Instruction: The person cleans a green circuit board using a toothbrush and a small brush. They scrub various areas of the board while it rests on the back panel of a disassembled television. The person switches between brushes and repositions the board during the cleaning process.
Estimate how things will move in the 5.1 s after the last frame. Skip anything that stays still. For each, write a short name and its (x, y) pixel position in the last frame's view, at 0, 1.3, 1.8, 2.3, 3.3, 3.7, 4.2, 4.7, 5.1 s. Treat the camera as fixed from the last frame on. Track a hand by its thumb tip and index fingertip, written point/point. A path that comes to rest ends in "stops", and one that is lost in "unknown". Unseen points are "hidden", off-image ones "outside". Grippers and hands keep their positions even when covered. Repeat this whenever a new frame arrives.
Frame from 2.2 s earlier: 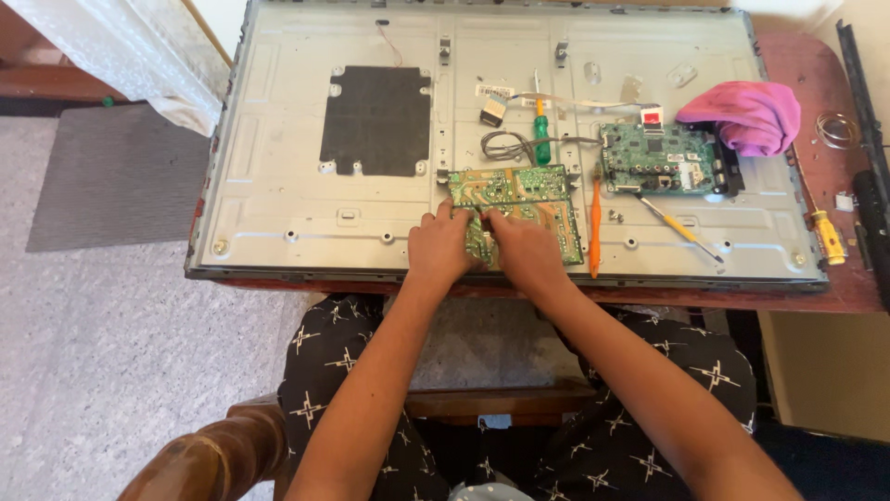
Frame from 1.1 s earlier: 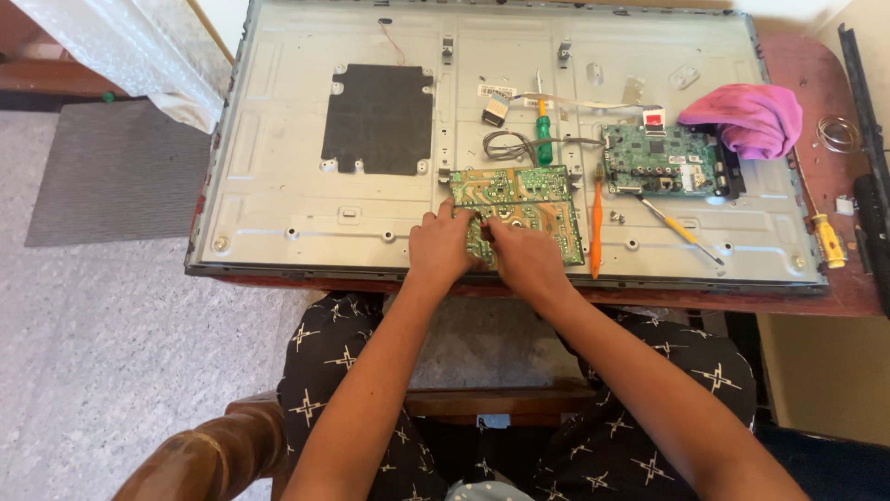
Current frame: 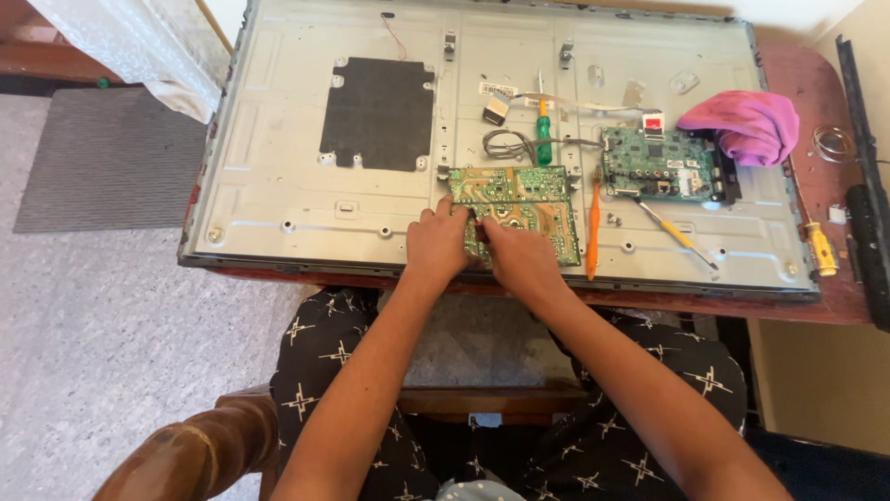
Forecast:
small dark red and black brush: (480, 228) (479, 237) (477, 237) (475, 244) (492, 229) (487, 220) (604, 167) (576, 182) (570, 186)
right hand: (487, 241)/(488, 234) (491, 247)/(488, 237) (487, 253)/(483, 240) (489, 256)/(483, 244) (496, 249)/(494, 236) (491, 235)/(491, 220) (587, 187)/(592, 176) (562, 204)/(568, 192) (559, 208)/(562, 197)

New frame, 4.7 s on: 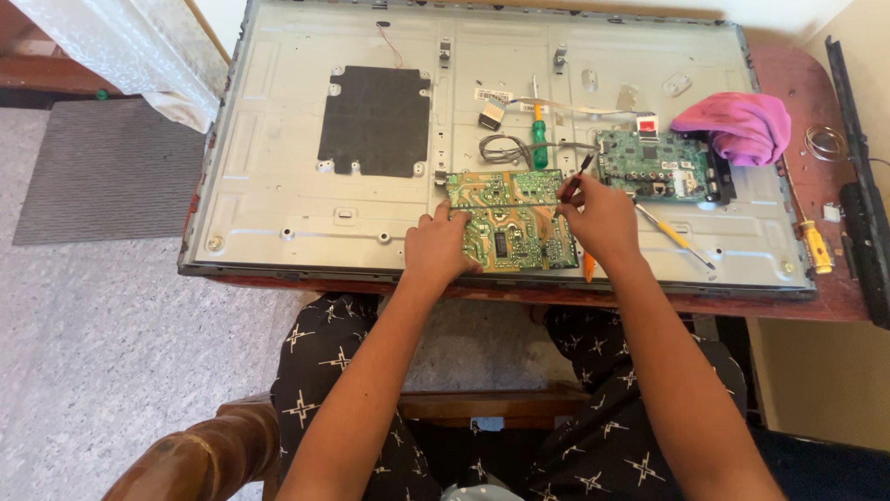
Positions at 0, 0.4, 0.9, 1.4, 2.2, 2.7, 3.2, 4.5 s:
small dark red and black brush: (573, 185) (567, 189) (557, 185) (555, 187) (537, 201) (528, 205) (525, 207) (517, 218)
right hand: (560, 207)/(565, 195) (557, 211)/(559, 200) (548, 204)/(552, 195) (550, 205)/(552, 195) (533, 224)/(535, 213) (526, 223)/(528, 212) (529, 226)/(530, 213) (522, 234)/(519, 222)

